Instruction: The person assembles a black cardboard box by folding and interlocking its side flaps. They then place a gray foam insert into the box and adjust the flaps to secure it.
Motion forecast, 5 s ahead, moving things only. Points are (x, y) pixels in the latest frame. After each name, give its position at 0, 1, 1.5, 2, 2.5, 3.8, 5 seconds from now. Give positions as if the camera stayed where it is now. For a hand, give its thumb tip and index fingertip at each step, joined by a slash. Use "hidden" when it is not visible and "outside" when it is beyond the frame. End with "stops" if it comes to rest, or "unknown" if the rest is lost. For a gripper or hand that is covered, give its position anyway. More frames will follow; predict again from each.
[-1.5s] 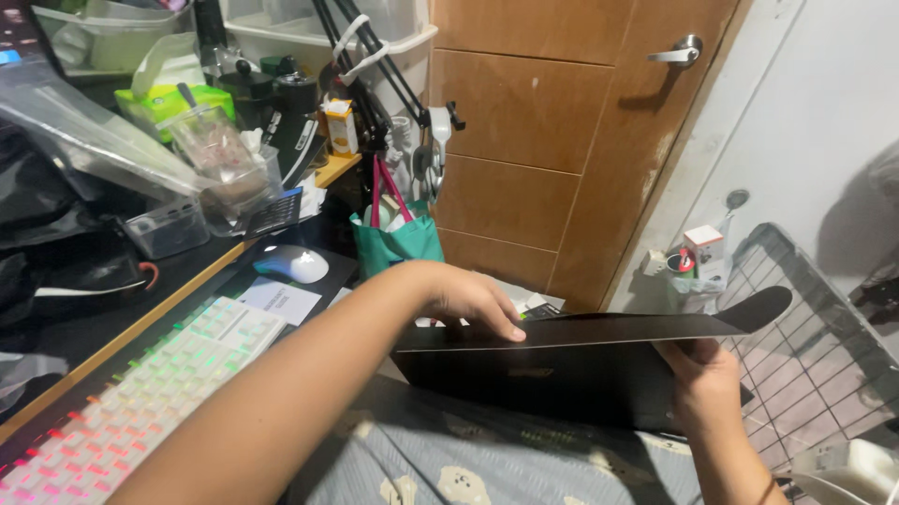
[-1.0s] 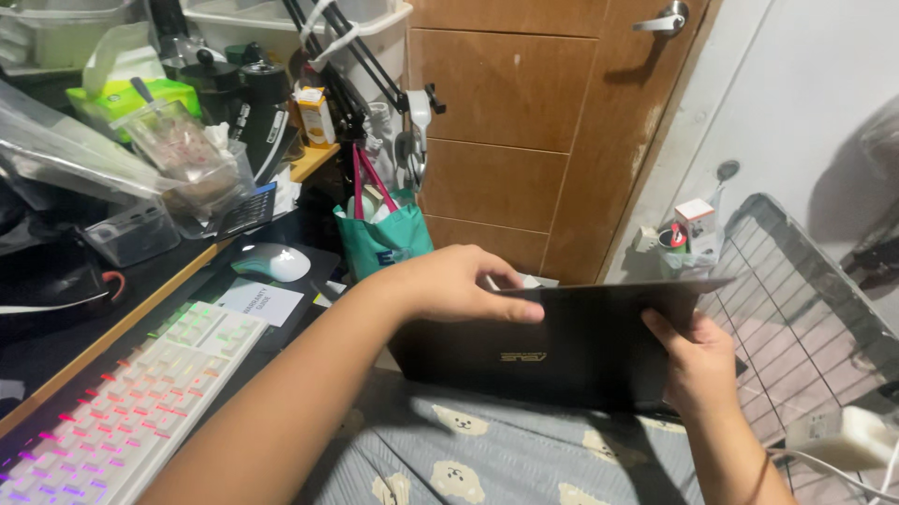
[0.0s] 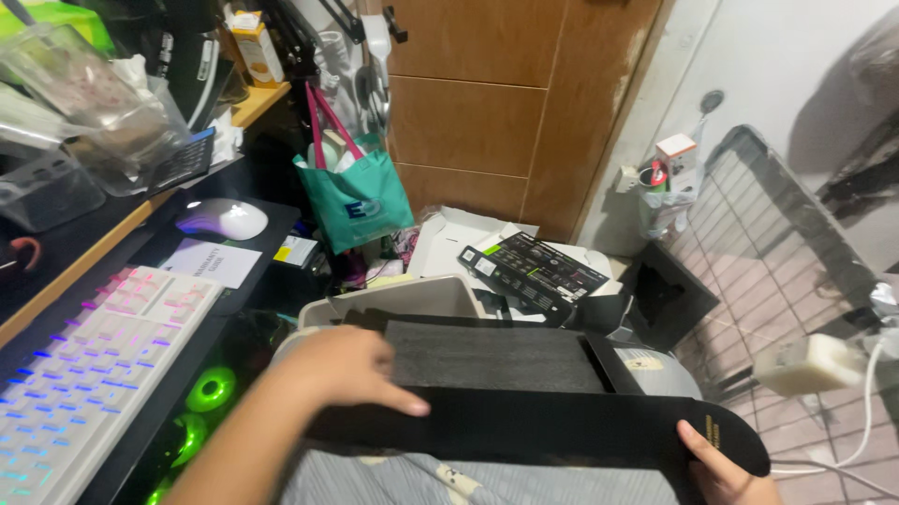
black cardboard box: (527, 407) (533, 388) (544, 395) (547, 392) (528, 346) (511, 383) (527, 397)
gray foam insert: (492, 359) (518, 344) (535, 351) (544, 345) (520, 317) (510, 356) (525, 370)
left hand: (414, 414)/(371, 385) (409, 393)/(396, 386) (425, 390)/(402, 374) (439, 398)/(422, 387) (414, 391)/(397, 375) (404, 344)/(377, 367) (359, 382)/(360, 325)
right hand: (707, 455)/(680, 424) (689, 403)/(689, 393) (682, 403)/(690, 395) (683, 402)/(692, 393) (658, 362)/(659, 363) (668, 392)/(686, 398) (712, 440)/(728, 385)

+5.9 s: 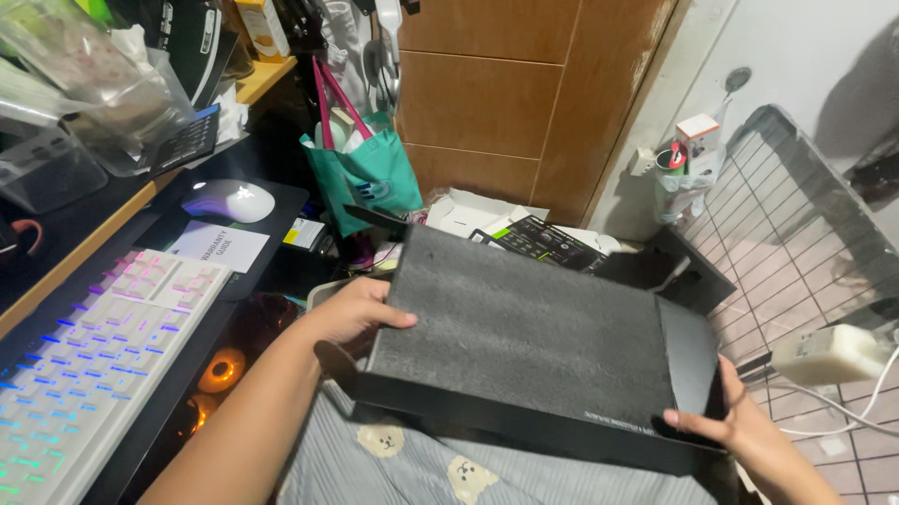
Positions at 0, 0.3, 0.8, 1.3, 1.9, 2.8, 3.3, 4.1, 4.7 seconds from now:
black cardboard box: (534, 365) (515, 327) (523, 304) (530, 287) (511, 249) (500, 243) (505, 249) (522, 230) (534, 243)
gray foam insert: (523, 331) (508, 328) (526, 312) (533, 301) (511, 242) (504, 242) (510, 243) (525, 232) (537, 268)
left hand: (413, 321)/(425, 314) (393, 337)/(410, 317) (400, 324)/(416, 304) (432, 264)/(413, 268) (408, 217)/(387, 243) (403, 209)/(361, 237) (417, 210)/(379, 244) (428, 195)/(388, 214) (431, 233)/(402, 254)
right hand: (668, 413)/(716, 360) (645, 352)/(716, 331) (694, 293)/(674, 312) (680, 283)/(653, 320) (645, 330)/(675, 342) (669, 306)/(638, 329) (645, 281)/(655, 285) (649, 245)/(641, 267) (659, 280)/(652, 301)

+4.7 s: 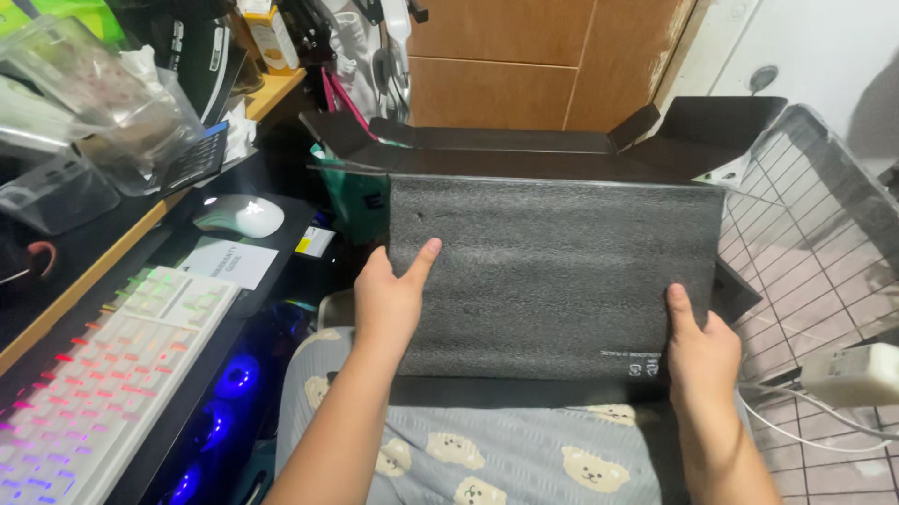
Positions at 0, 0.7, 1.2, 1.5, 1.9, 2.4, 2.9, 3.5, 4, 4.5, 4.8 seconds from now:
black cardboard box: (545, 252) (536, 288) (519, 307) (501, 310) (506, 310) (512, 323) (547, 197) (544, 353) (554, 301) (548, 263) (542, 251)
gray foam insert: (548, 278) (540, 323) (520, 333) (505, 341) (507, 333) (513, 341) (540, 323) (544, 374) (548, 318) (544, 280) (534, 292)
left hand: (439, 244)/(410, 264) (415, 331)/(408, 319) (395, 355)/(356, 336) (382, 369)/(340, 343) (380, 355)/(343, 338) (383, 347)/(354, 345) (405, 327)/(376, 298) (429, 371)/(395, 384) (439, 302)/(397, 339) (435, 266)/(392, 305) (430, 278)/(395, 314)
right hand: (677, 291)/(670, 312) (656, 332)/(681, 353) (641, 324)/(682, 339) (633, 331)/(671, 337) (635, 334)/(665, 338) (650, 339)/(662, 345) (667, 350)/(681, 346) (666, 403)/(699, 431) (657, 381)/(689, 398) (696, 288)/(679, 335) (668, 298)/(659, 333)

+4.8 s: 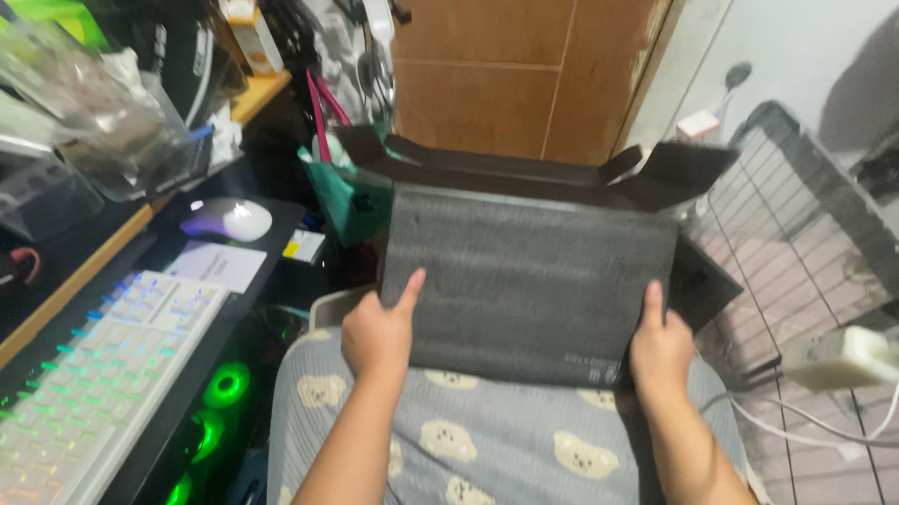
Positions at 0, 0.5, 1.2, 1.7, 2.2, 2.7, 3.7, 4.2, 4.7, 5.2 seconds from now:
black cardboard box: (531, 245) (513, 324) (530, 251) (499, 314) (570, 261) (565, 221) (587, 236) (588, 237) (578, 234) (578, 233)
gray foam insert: (525, 286) (504, 360) (457, 363) (461, 360) (482, 336) (547, 358) (553, 386) (551, 392) (546, 385) (550, 385)
left hand: (423, 275)/(389, 312) (401, 322)/(347, 354) (363, 306)/(315, 327) (360, 307)/(314, 330) (396, 261)/(352, 265) (436, 338)/(397, 370) (490, 253)/(448, 277) (482, 261)/(462, 283) (463, 280)/(464, 278) (285, 256)/(353, 226)
right hand: (654, 287)/(647, 322) (660, 320)/(636, 331) (690, 358)/(680, 335) (642, 389)/(615, 350) (649, 357)/(637, 344) (688, 265)/(693, 251) (700, 283)/(694, 313) (701, 276)/(687, 324) (696, 273)/(682, 320) (679, 274)/(677, 317)

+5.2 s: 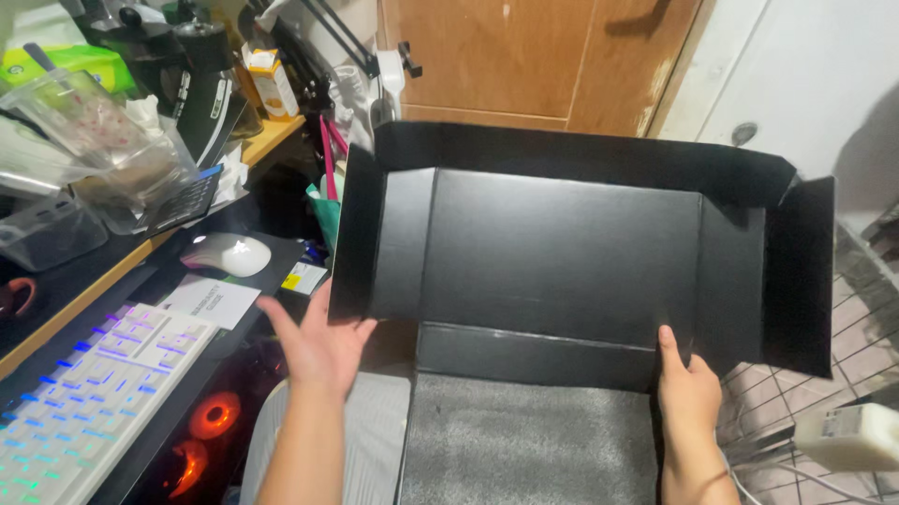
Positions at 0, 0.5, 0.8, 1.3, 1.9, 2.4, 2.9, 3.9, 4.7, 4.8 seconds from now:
gray foam insert: (531, 443) (530, 449) (531, 449) (526, 449) (524, 431) (521, 430) (517, 431) (526, 437) stops
left hand: (270, 302)/(343, 272) (426, 301)/(402, 275) (432, 301)/(411, 275) (425, 269)/(355, 253) (454, 258)/(442, 251) (433, 271)/(444, 250) (433, 274)/(444, 261) (440, 291)/(398, 268) (437, 298)/(444, 282) (441, 304)/(444, 284)
right hand: (665, 331)/(665, 374) (662, 333)/(665, 370) (665, 332)/(665, 378) (663, 327)/(661, 377) (661, 329)/(664, 379) (661, 327)/(661, 378) (642, 323)/(646, 368) (649, 324)/(651, 367) (719, 327)/(709, 346) (742, 327)/(748, 323)

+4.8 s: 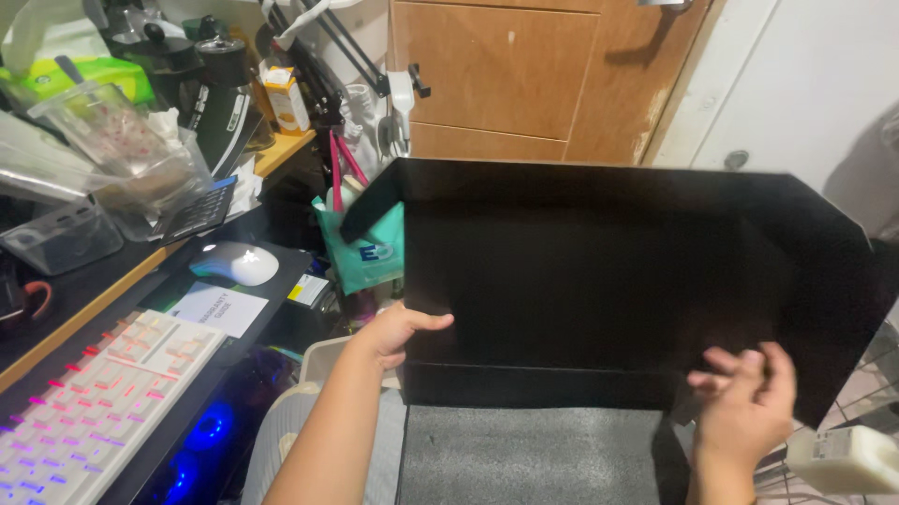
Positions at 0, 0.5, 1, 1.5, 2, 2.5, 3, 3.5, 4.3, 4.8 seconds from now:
black cardboard box: (569, 309) (563, 297) (556, 299) (560, 316) (570, 313) (566, 309) (560, 291) (570, 299) (556, 294) (560, 302)
gray foam insert: (534, 457) (532, 449) (540, 452) (538, 458) (529, 464) (543, 452) (543, 432) stops
left hand: (448, 319)/(451, 299) (436, 282)/(450, 285) (438, 283)/(454, 290) (445, 298)/(459, 305) (448, 284)/(460, 293) (436, 277)/(430, 278) (461, 312)/(454, 278) (465, 286)/(431, 260) (410, 195)/(427, 198) (420, 196)/(434, 195)
right hand: (749, 354)/(755, 351) (666, 294)/(735, 284) (676, 296)/(665, 298) (667, 325)/(702, 337) (676, 353)/(668, 394) (693, 282)/(712, 262) (541, 216)/(597, 121) (563, 192)/(630, 154) (743, 194)/(727, 192) (758, 209)/(724, 205)

